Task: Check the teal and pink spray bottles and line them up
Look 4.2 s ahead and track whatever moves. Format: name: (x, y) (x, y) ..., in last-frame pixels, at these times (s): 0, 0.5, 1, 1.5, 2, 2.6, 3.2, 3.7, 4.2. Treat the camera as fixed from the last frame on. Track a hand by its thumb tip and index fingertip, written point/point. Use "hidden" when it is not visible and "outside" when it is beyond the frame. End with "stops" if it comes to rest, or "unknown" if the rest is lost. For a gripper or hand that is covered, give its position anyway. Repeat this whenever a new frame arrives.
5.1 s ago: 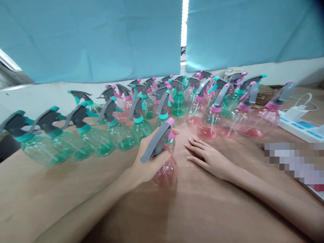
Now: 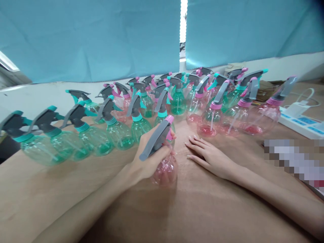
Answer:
pink spray bottle with grey trigger: (163, 159) (164, 161) (177, 154) (190, 148) (193, 140) (186, 122) (185, 119) stops
right hand: (189, 158)/(184, 144) (189, 158)/(184, 145) (189, 159)/(185, 145) (197, 177)/(190, 136) (193, 156)/(194, 135) (188, 131)/(192, 121) (190, 127)/(195, 110) (212, 116)/(221, 105) (207, 119)/(217, 112)

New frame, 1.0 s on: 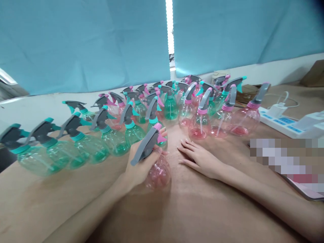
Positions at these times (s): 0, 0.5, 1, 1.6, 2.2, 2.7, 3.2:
pink spray bottle with grey trigger: (167, 158) (179, 152) (182, 144) (177, 127) (176, 124) stops
right hand: (181, 162)/(178, 149) (184, 178)/(179, 141) (182, 159)/(183, 140) (179, 136)/(182, 126) (180, 132)/(184, 116) (200, 121)/(207, 110) (196, 124)/(205, 117)

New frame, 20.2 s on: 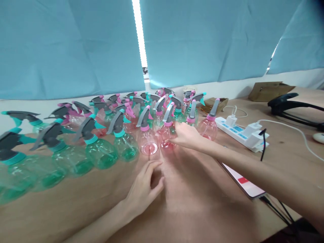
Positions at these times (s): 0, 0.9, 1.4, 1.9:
pink spray bottle with grey trigger: (190, 123) (190, 123) (190, 130) (177, 159)
left hand: (160, 178)/(164, 165) (160, 175)/(162, 165) (160, 174)/(162, 166) (163, 169)/(160, 153)
right hand: (170, 140)/(174, 131) (193, 130)/(199, 122) (184, 133)/(192, 125) (171, 166)/(178, 148)

